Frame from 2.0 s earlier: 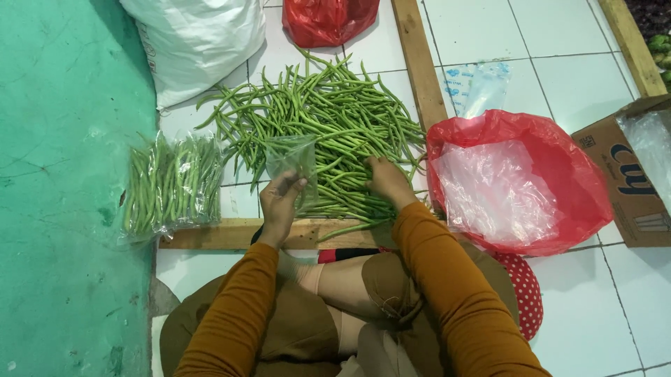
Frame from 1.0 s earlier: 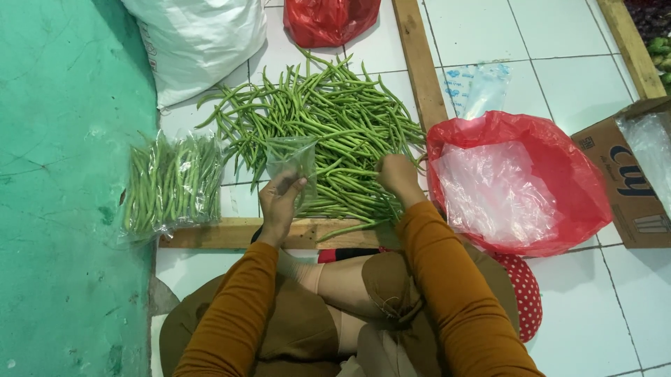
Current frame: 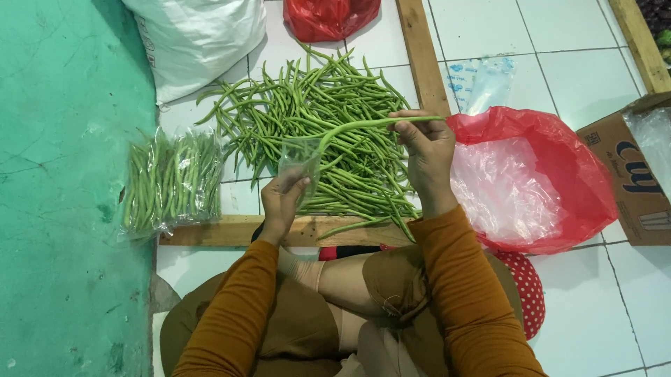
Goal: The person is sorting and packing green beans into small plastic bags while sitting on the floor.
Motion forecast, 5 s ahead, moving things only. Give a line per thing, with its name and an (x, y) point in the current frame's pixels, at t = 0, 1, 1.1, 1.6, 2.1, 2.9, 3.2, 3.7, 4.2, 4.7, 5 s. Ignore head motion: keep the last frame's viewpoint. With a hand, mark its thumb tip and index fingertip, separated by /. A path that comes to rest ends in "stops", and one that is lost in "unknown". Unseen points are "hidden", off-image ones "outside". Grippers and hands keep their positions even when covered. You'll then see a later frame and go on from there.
small clear plastic bag: (300, 165) (313, 168) (319, 170) (326, 182) (327, 181) (333, 181) (334, 175) (328, 171) (295, 158) (286, 152) (285, 153)
green bean: (367, 124) (347, 148) (338, 156) (331, 177) (328, 177) hidden hidden hidden hidden hidden hidden
left hand: (308, 177)/(302, 170) (318, 183)/(309, 162) (319, 183)/(311, 162) (314, 179)/(326, 173) (308, 175)/(320, 170) (340, 199)/(329, 171) (328, 193)/(329, 178) (330, 187)/(322, 174) (304, 175)/(299, 167) stops
right hand: (396, 122)/(402, 112) (355, 147)/(355, 139) (348, 153)/(347, 146) (336, 164)/(336, 158) (344, 153)/(345, 154) (339, 174)/(342, 169) (349, 155)/(344, 159) (342, 165)/(350, 165) (355, 153)/(357, 149) (351, 191)/(344, 172) (352, 190)/(346, 179)

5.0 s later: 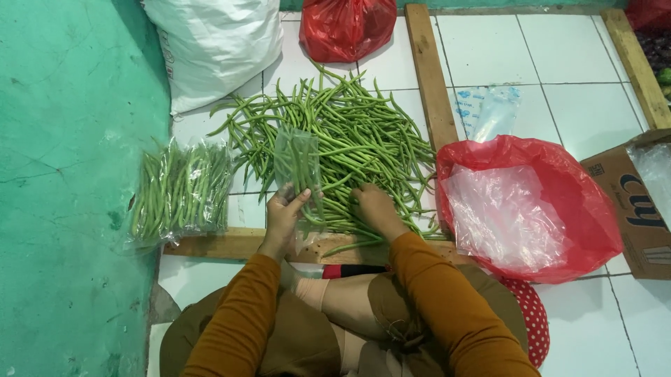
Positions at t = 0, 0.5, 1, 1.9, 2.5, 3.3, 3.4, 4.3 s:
small clear plastic bag: (298, 170) (302, 174) (308, 176) (335, 187) (338, 192) (333, 194) (334, 192) (304, 171)
green bean: hidden hidden (365, 148) (371, 166) (341, 188) hidden hidden hidden
left hand: (313, 188)/(307, 180) (316, 190)/(309, 182) (318, 193)/(310, 184) (329, 200)/(322, 185) (332, 198)/(339, 197) (331, 194)/(338, 193) (339, 200)/(343, 194) (317, 191)/(309, 183)
right hand: (359, 208)/(354, 197) (361, 191)/(359, 187) (400, 150)/(397, 144) (418, 143)/(421, 137) (370, 166)/(371, 162) (356, 194)/(359, 180) (358, 184)/(360, 179) (355, 191)/(354, 182)

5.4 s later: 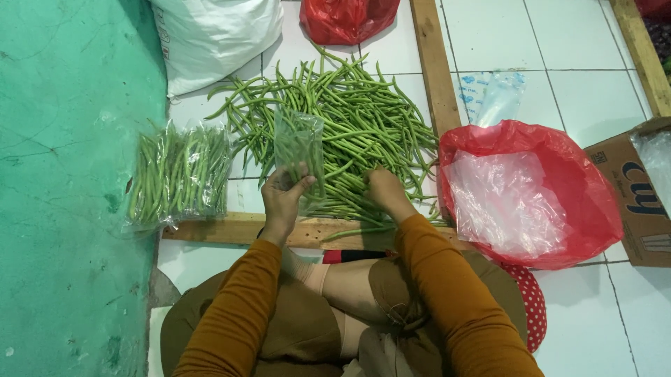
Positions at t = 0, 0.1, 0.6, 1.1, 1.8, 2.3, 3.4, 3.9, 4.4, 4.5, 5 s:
small clear plastic bag: (300, 157) (300, 157) (301, 153) (300, 154) (311, 156) (341, 171) (345, 177) (347, 181) (341, 183) (340, 183) (338, 173)
green bean: hidden hidden (368, 171) (369, 154) (393, 129) (404, 141) (358, 159) (347, 171) (338, 169) (337, 169) hidden
left hand: (308, 176)/(302, 169) (307, 176)/(302, 169) (309, 175)/(303, 168) (309, 175)/(303, 168) (312, 175)/(307, 166) (327, 184)/(328, 173) (329, 184)/(334, 176) (331, 185)/(336, 175) (324, 183)/(330, 172) (324, 181)/(330, 171) (326, 184)/(326, 175)
right hand: (367, 193)/(367, 184) (366, 189)/(368, 183) (384, 177)/(383, 168) (393, 151)/(395, 139) (429, 127)/(433, 120) (442, 119)/(428, 122) (386, 135)/(390, 129) (370, 149)/(369, 151) (354, 172)/(352, 156) (355, 172)/(351, 155) (381, 144)/(381, 129)

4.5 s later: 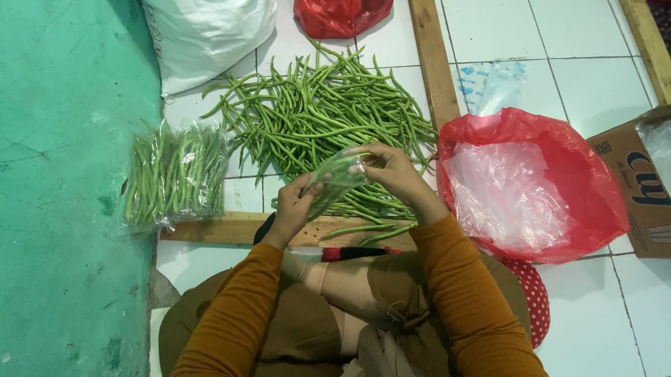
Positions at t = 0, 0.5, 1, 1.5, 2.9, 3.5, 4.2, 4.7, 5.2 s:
small clear plastic bag: (335, 180) (334, 170) (295, 155) (294, 154) (324, 165) (337, 176) (336, 179) (331, 184) (337, 177)
green bean: hidden hidden hidden hidden (404, 123) (356, 149) (340, 163) (329, 172) hidden
left hand: (319, 179)/(326, 168) (322, 182)/(321, 172) (292, 166)/(294, 163) (292, 164)/(296, 161) (317, 179)/(314, 169) (324, 185)/(323, 173) (326, 185)/(321, 174) (325, 183)/(326, 176) (327, 185)/(326, 179)
right hand: (349, 169)/(346, 151) (376, 140)/(376, 124) (356, 192)/(353, 178) (358, 200)/(360, 183) (408, 114)/(484, 87) (364, 147)/(408, 96) (363, 140)/(364, 135) (348, 158)/(339, 153) (359, 144)/(364, 137)

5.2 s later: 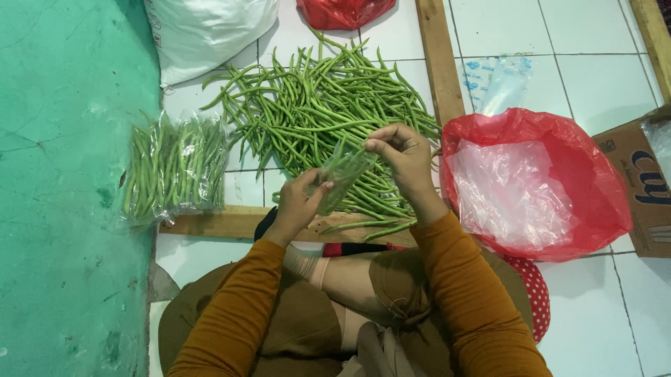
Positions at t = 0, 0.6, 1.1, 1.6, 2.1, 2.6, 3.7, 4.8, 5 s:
small clear plastic bag: (342, 174) (341, 186) (325, 173) (332, 158) (333, 151) (367, 138) (368, 137) (331, 182) (333, 185)
green bean: hidden hidden hidden hidden hidden hidden hidden (241, 176) (266, 191)
left hand: (331, 181)/(330, 175) (335, 183)/(337, 177) (312, 169)/(317, 164) (337, 179)/(334, 173) (335, 183)/(331, 174) (340, 193)/(332, 175) (321, 191)/(319, 191) (165, 169)/(164, 163) (203, 180)/(199, 175)
right hand: (365, 140)/(370, 133) (351, 165)/(351, 166) (338, 174)/(341, 165) (348, 157)/(349, 155) (344, 158)/(347, 151) (350, 144)/(352, 142) (361, 143)/(359, 133) (335, 189)/(325, 177) (332, 195)/(323, 188)

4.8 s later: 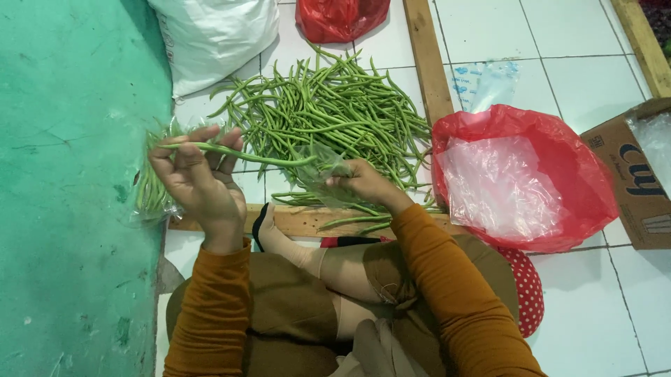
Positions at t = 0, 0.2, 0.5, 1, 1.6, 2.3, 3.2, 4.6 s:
small clear plastic bag: (327, 174) (328, 176) (343, 184) (340, 180) (348, 170) (390, 131) (381, 132) (348, 164)
green bean: (241, 155) (262, 166) (276, 172) (329, 176) hidden hidden hidden hidden
left hand: (178, 145)/(177, 142) (209, 153)/(206, 152) (216, 148)/(213, 143) (310, 149)/(302, 152) (329, 146)/(322, 126) (331, 177)/(329, 162) (346, 180)/(338, 183) (292, 123)/(284, 115)
right hand: (331, 180)/(322, 170) (328, 185)/(319, 179) (347, 189)/(340, 183) (343, 176)/(329, 173) (348, 164)/(334, 165) (390, 124)/(385, 123) (383, 128)/(379, 127) (360, 153)/(347, 153)

